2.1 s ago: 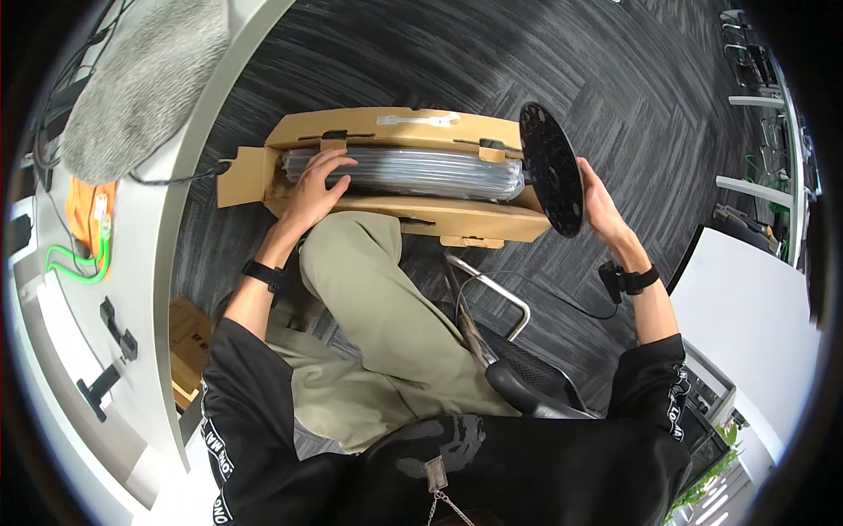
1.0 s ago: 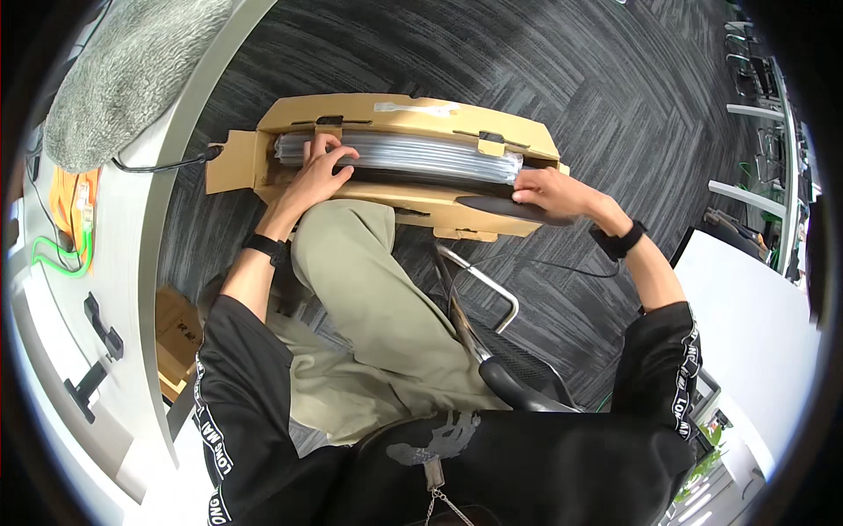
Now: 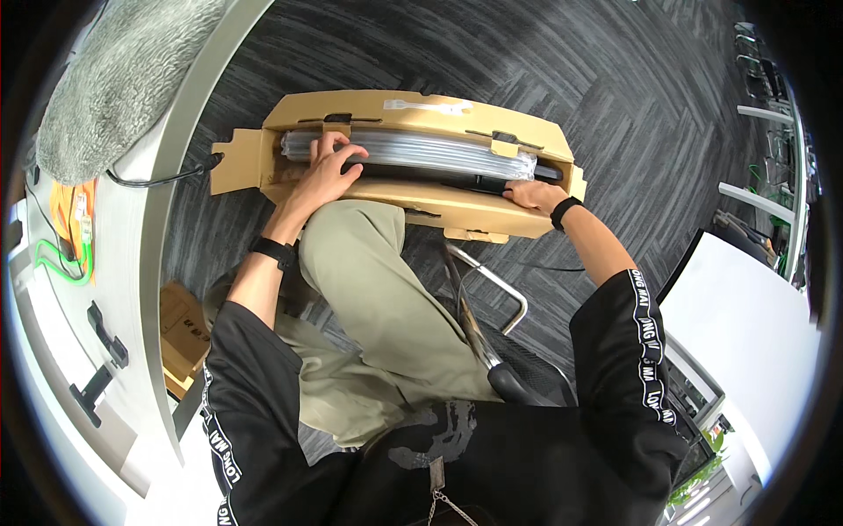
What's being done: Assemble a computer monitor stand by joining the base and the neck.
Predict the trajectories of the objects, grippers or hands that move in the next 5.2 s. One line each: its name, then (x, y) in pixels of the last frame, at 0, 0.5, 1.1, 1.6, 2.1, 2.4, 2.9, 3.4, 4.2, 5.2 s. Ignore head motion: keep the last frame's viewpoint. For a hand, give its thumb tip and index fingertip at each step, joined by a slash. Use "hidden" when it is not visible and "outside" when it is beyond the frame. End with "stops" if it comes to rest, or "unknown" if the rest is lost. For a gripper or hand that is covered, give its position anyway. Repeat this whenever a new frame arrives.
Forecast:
black T-shaped tubular neck joint: (92, 392) (92, 392) (92, 392) (84, 361) (219, 409) (326, 315) (541, 181) (529, 191) hidden hidden
left hand: (357, 170)/(363, 156) (356, 168)/(357, 157) (176, 416)/(152, 413) (83, 366)/(66, 354) (220, 427)/(197, 400) (299, 319)/(292, 280) (436, 238)/(428, 210) (421, 247)/(421, 219) (422, 246)/(419, 227) (126, 351)/(96, 339)
right hand: (502, 193)/(508, 192) (505, 199)/(516, 204) (372, 288)/(353, 249) (345, 290)/(320, 257) (333, 289)/(312, 255) (339, 352)/(313, 313) (543, 203)/(549, 173) (533, 206)/(532, 190) (514, 186)/(514, 186) (264, 345)/(224, 339)

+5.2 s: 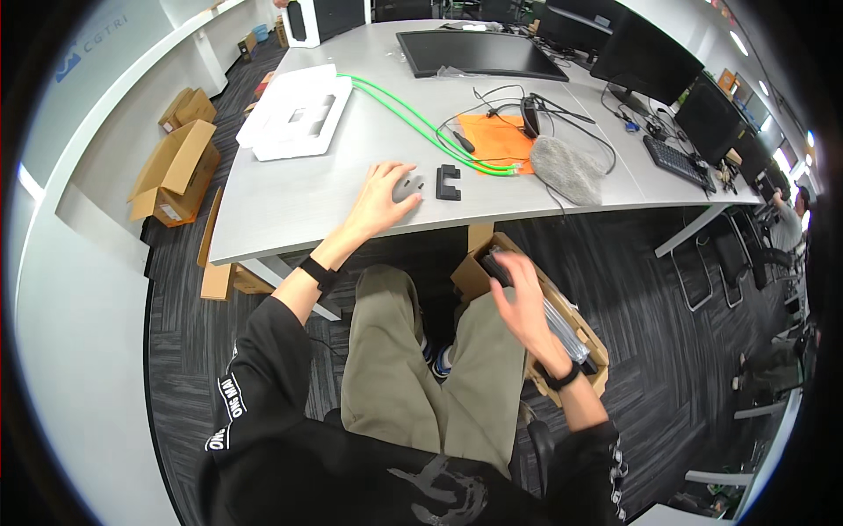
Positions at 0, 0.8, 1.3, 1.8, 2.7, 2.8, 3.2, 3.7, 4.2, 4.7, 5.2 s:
black U-shaped bracket: (447, 183) (542, 261) (582, 351) (574, 374) hidden hidden hidden hidden hidden hidden hidden
left hand: (417, 194)/(413, 166) (415, 196)/(422, 181) (413, 194)/(417, 170) (402, 187)/(405, 164) (392, 187)/(395, 168) (392, 187)/(394, 168) (392, 186)/(395, 168) (401, 188)/(403, 170) (420, 196)/(414, 167) (424, 195)/(413, 167) (412, 188)/(407, 166)
right hand: (499, 283)/(502, 259) (534, 283)/(546, 268) (583, 350)/(588, 347) (573, 380)/(577, 376) (560, 381)/(566, 381) (561, 380)/(568, 381) (560, 377)/(566, 378) (552, 371)/(555, 376) (550, 356)/(552, 359) (499, 312)/(522, 285) (491, 318)/(510, 293)

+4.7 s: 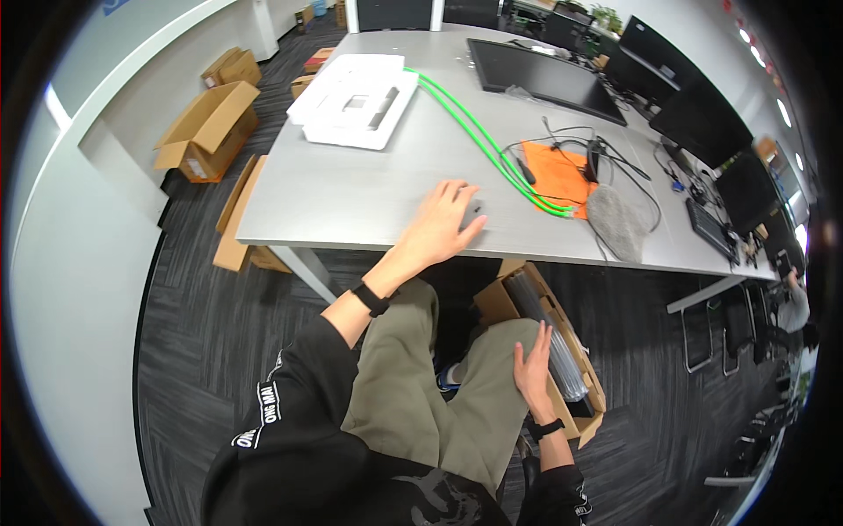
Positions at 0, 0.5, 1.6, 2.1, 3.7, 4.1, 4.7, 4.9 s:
left hand: (481, 219)/(475, 189) (470, 210)/(468, 185) (388, 232)/(401, 194) (387, 271)/(390, 216) (170, 233)/(179, 230) (160, 276)/(168, 273) (141, 287)/(150, 294) (142, 229)/(149, 236)
right hand: (519, 345)/(546, 323) (509, 349)/(533, 328) (504, 344)/(530, 323) (469, 334)/(489, 316) (473, 420)/(472, 405) (423, 342)/(421, 356) (286, 451)/(295, 455) (234, 473)/(236, 476)

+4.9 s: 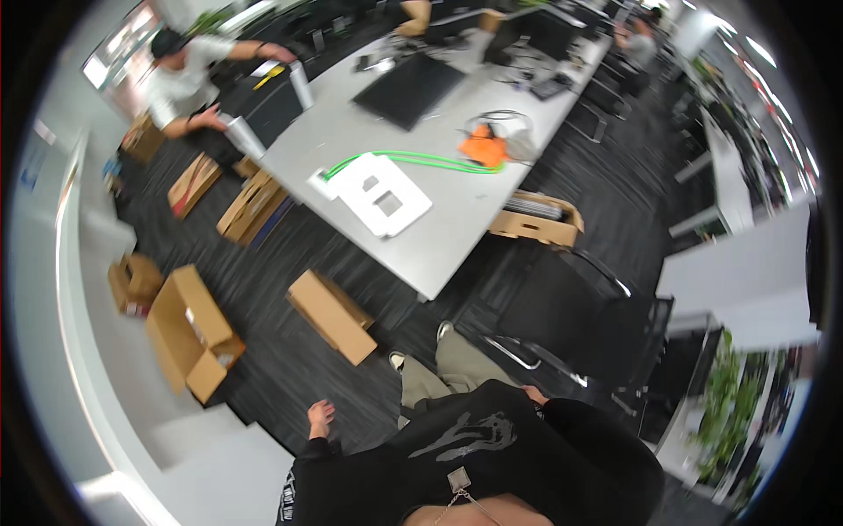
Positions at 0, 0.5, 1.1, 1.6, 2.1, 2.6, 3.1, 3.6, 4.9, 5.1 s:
left hand: (322, 402)/(326, 400) (451, 349)/(450, 350) (478, 390)/(472, 380) (377, 420)/(378, 420) (383, 355)/(386, 356) (388, 355)/(388, 358) (433, 262)/(432, 267) (433, 266)/(432, 274) (477, 236)/(473, 242) (487, 228)/(482, 234)
right hand: (516, 390)/(516, 394) (492, 465)/(488, 465) (514, 485)/(513, 485) (537, 401)/(532, 401) (518, 382)/(518, 382) (516, 291)/(516, 290) (529, 258)/(528, 258) (552, 278)/(551, 282) (579, 247)/(577, 250) (586, 248)/(583, 251)

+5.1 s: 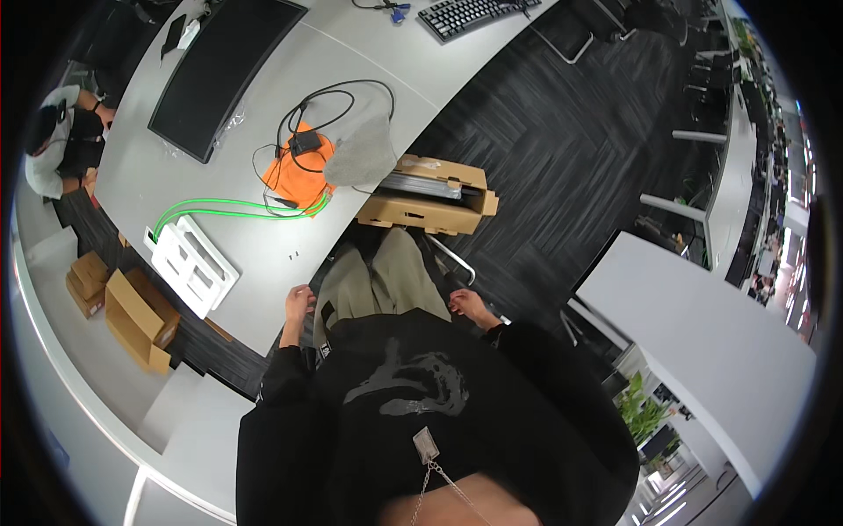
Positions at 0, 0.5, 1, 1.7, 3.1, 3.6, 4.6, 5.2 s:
black T-shaped tubular neck joint: hidden hidden hidden hidden (418, 221) (219, 352) (220, 413) (226, 383)
left hand: (307, 287)/(308, 285) (310, 276)/(310, 273) (296, 267)/(281, 260) (272, 268)/(256, 262) (281, 256)/(280, 239) (243, 333)/(215, 278) (202, 412)/(172, 445) (216, 374)/(203, 322)
right hand: (453, 297)/(450, 297) (461, 267)/(461, 273) (470, 240)/(476, 238) (458, 204)/(464, 206) (424, 244)/(437, 224) (236, 409)/(208, 415) (262, 396)/(240, 384) (244, 404)/(218, 414)

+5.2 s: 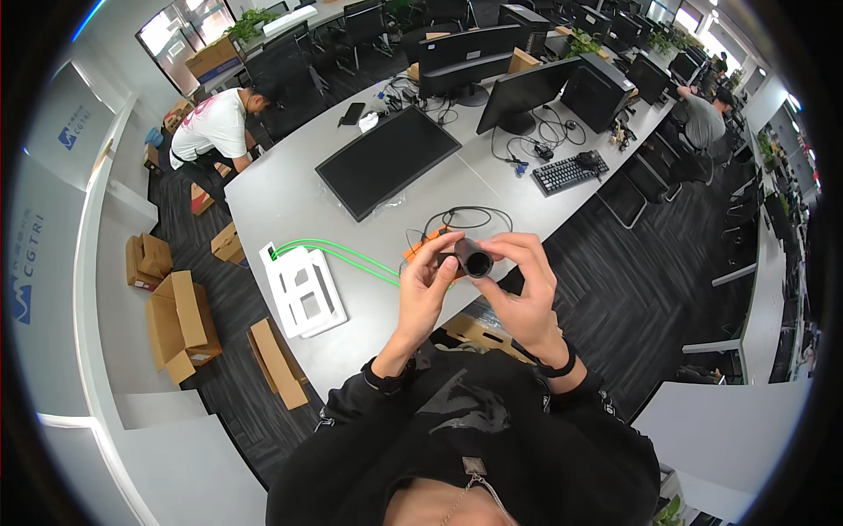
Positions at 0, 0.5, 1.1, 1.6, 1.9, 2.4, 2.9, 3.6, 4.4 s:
black T-shaped tubular neck joint: (470, 258) (464, 256) (488, 253) (479, 261) (477, 257) (473, 246) (443, 248) (449, 262) (462, 259)
left hand: (456, 258)/(459, 232) (451, 256)/(452, 229) (469, 276)/(445, 227) (455, 274)/(439, 236) (453, 273)/(437, 232) (446, 272)/(419, 207) (406, 243)/(457, 221) (389, 264)/(448, 223) (411, 259)/(454, 229)
right hand: (476, 274)/(489, 244) (468, 276)/(480, 244) (507, 254)/(494, 237) (493, 273)/(491, 252) (489, 268)/(492, 249) (484, 268)/(494, 239) (455, 255)/(458, 221) (442, 270)/(461, 219) (437, 285)/(467, 237)

